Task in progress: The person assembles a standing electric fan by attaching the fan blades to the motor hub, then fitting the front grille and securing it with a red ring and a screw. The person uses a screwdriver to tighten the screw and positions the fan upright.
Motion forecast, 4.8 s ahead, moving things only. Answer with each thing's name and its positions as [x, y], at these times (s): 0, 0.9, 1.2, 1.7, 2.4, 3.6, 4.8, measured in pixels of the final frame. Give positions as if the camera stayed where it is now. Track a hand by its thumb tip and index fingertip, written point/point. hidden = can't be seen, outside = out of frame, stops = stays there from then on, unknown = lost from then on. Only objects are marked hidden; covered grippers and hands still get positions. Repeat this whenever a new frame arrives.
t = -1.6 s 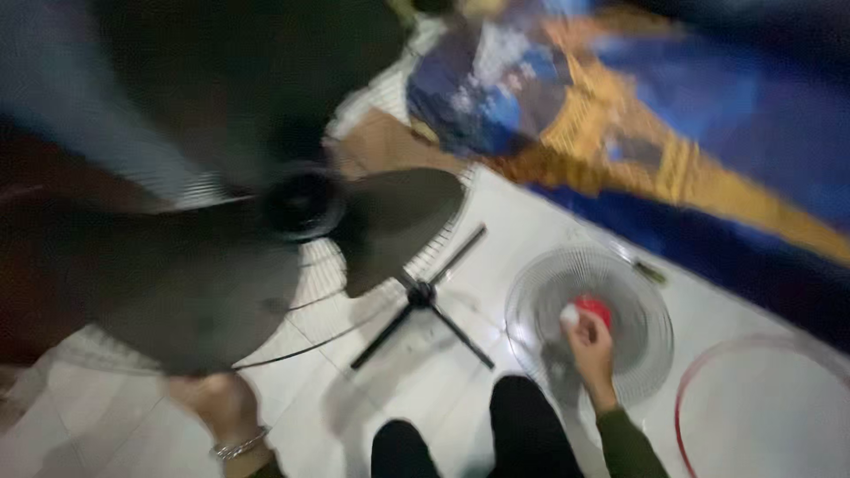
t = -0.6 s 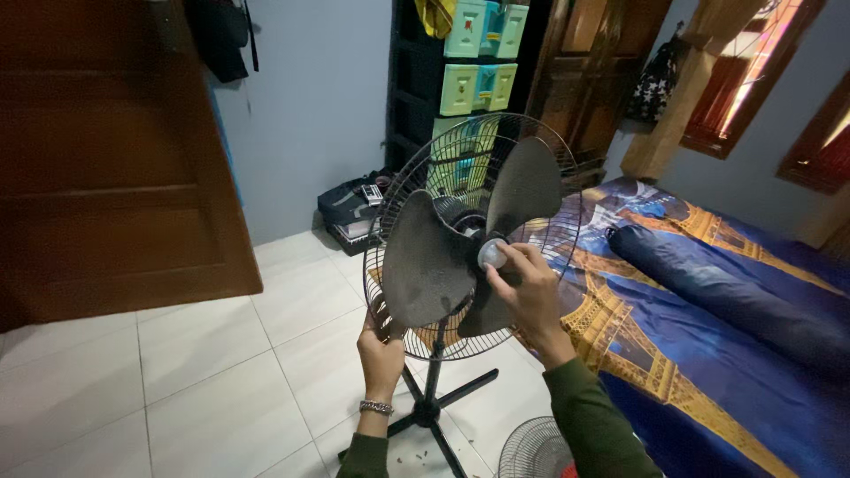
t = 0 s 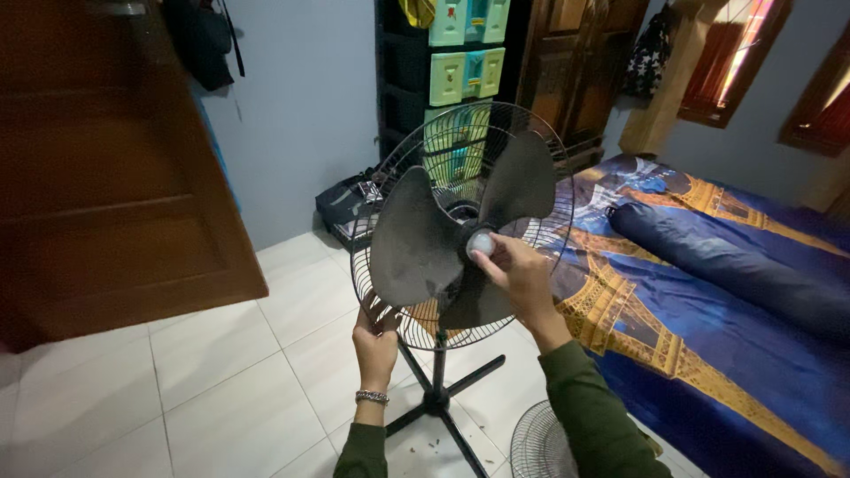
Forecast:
left hand: [391, 313]/[381, 289] [408, 285]/[413, 293] [410, 286]/[414, 297] [412, 285]/[416, 298] stops

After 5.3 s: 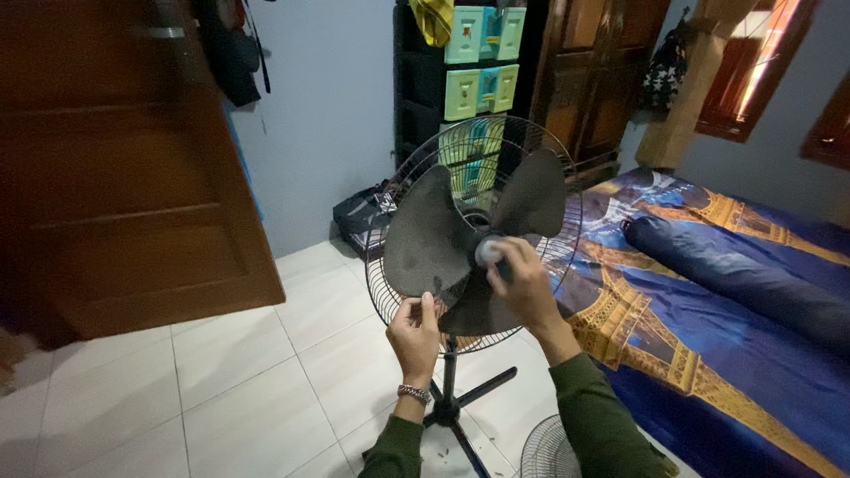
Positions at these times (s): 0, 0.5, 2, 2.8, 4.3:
left hand: [430, 296]/[435, 306] [426, 298]/[430, 307] [407, 339]/[406, 339] [450, 332]/[451, 346] [453, 306]/[465, 315]
right hand: [487, 265]/[499, 243] [485, 263]/[503, 242] [483, 256]/[500, 247] [475, 252]/[491, 250] [491, 250]/[506, 241]

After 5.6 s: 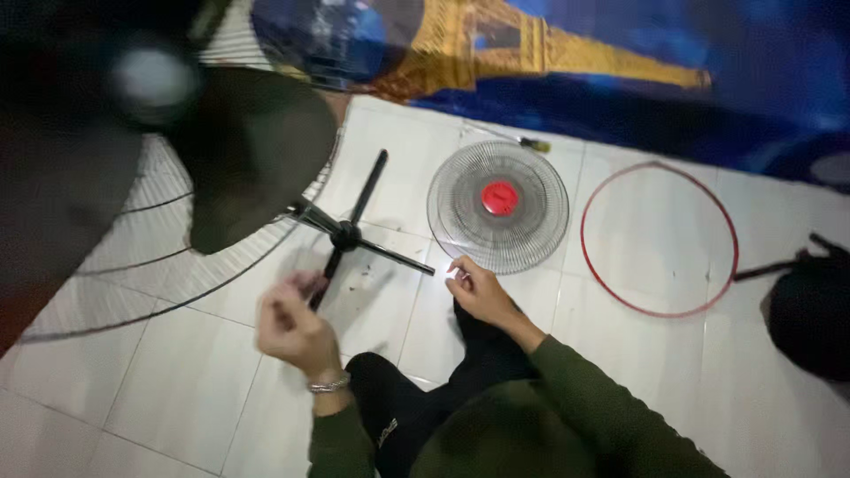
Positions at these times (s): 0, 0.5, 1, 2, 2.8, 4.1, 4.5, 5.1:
front wire grille with red center: [498, 206] [498, 206] [498, 206] [500, 206] [498, 210] hidden [401, 297] [411, 261]
red grille ring: [659, 240] [659, 240] [659, 240] [659, 240] [659, 240] [637, 238] [618, 225] [598, 226]
left hand: [283, 281]/[299, 272] [442, 301]/[446, 303] [424, 228]/[413, 233] [425, 199]/[420, 212] [365, 244]/[381, 269] unknown
right hand: [448, 279]/[450, 271] [530, 273]/[533, 272] [564, 220]/[570, 223] [589, 211]/[575, 229] [616, 161]/[605, 183] [556, 273]/[558, 273] [587, 233]/[609, 207] [625, 156]/[619, 138]

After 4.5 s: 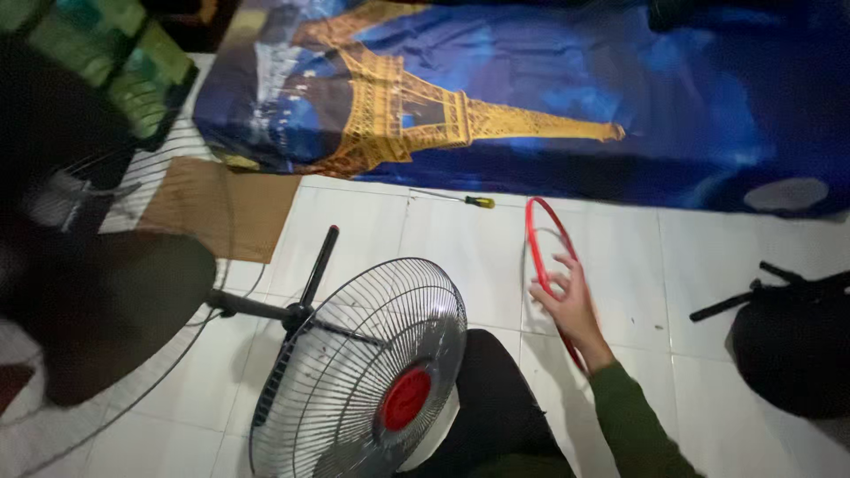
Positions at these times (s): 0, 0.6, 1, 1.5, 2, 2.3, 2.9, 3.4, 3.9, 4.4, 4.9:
front wire grille with red center: [364, 374] [358, 340] [352, 302] [377, 314] [425, 355] [398, 347] [377, 337] [361, 352] [350, 380] [343, 382] [358, 365]
red grille ring: [559, 283] [536, 277] [484, 296] [406, 306] [431, 325] [413, 315] [389, 303] [376, 320] [357, 354] [343, 344] [381, 344]
left hand: [258, 451]/[282, 465] [263, 450]/[296, 464] [287, 401]/[319, 407] [249, 370]/[290, 381] [270, 408]/[300, 419] [303, 411]/[308, 423] [244, 437]/[266, 423] [249, 450]/[258, 440] [249, 462]/[260, 468] [243, 395]/[276, 405] [267, 394]/[284, 391]
right hand: [535, 290]/[553, 261] [547, 219]/[541, 200] [480, 230]/[471, 196] [351, 244]/[347, 204] [361, 218]/[389, 216] [356, 216]/[370, 195] [383, 185]/[413, 178] [360, 189]/[384, 191] [366, 248]/[364, 241] [344, 275]/[344, 263] [344, 258]/[357, 256]

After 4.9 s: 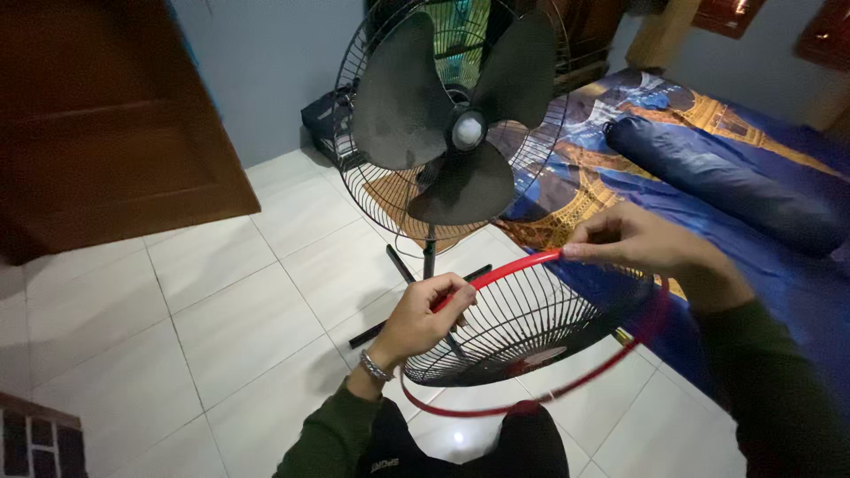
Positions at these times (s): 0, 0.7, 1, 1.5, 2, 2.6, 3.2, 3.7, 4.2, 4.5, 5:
front wire grille with red center: [525, 325] [520, 321] [499, 328] [447, 330] [416, 315] [410, 291] [391, 266] [426, 248] [462, 275] [465, 305] [459, 321]
red grille ring: [534, 332] [520, 307] [503, 312] [451, 318] [419, 305] [410, 283] [390, 259] [425, 244] [463, 266] [466, 296] [460, 306]
left hand: [472, 293]/[472, 303] [500, 267]/[485, 286] [448, 276]/[439, 295] [311, 286]/[312, 309] [248, 297]/[264, 302] [239, 297]/[257, 320] [220, 286]/[243, 311] [256, 274]/[270, 294] [323, 218]/[333, 231] [405, 243]/[401, 248] [409, 285]/[386, 286]
right hand: [570, 257]/[570, 265] [537, 265]/[549, 267] [570, 269]/[553, 259] [570, 286]/[561, 272] [574, 277]/[571, 274] [560, 244]/[549, 239] [558, 246]/[543, 245] [591, 230]/[577, 234] [608, 231]/[590, 230] [577, 240]/[566, 237] [585, 276]/[583, 267]

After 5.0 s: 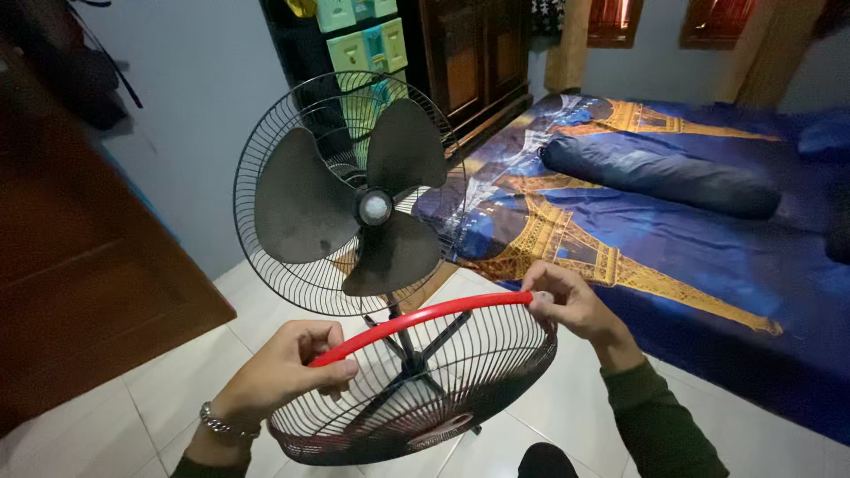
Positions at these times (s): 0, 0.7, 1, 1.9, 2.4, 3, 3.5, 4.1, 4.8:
front wire grille with red center: [418, 385] [423, 425] [421, 422] [383, 432] [398, 406] [346, 400] [290, 390] [365, 381] [374, 397]
red grille ring: [416, 370] [419, 409] [417, 403] [382, 411] [394, 394] [344, 385] [290, 376] [362, 369] [370, 382]
left hand: [356, 365]/[336, 372] [439, 378]/[428, 384] [437, 384]/[424, 384] [393, 407]/[382, 407] [390, 361]/[375, 366] [310, 358]/[288, 367] [167, 349]/[154, 362] [326, 338]/[314, 345] [388, 335]/[366, 344]
right hand: [530, 305]/[528, 296] [489, 340]/[487, 329] [493, 339]/[492, 332] [482, 362]/[481, 353] [469, 313]/[467, 306] [484, 327]/[470, 303] [459, 341]/[455, 331] [416, 300]/[415, 282] [439, 333]/[432, 313]

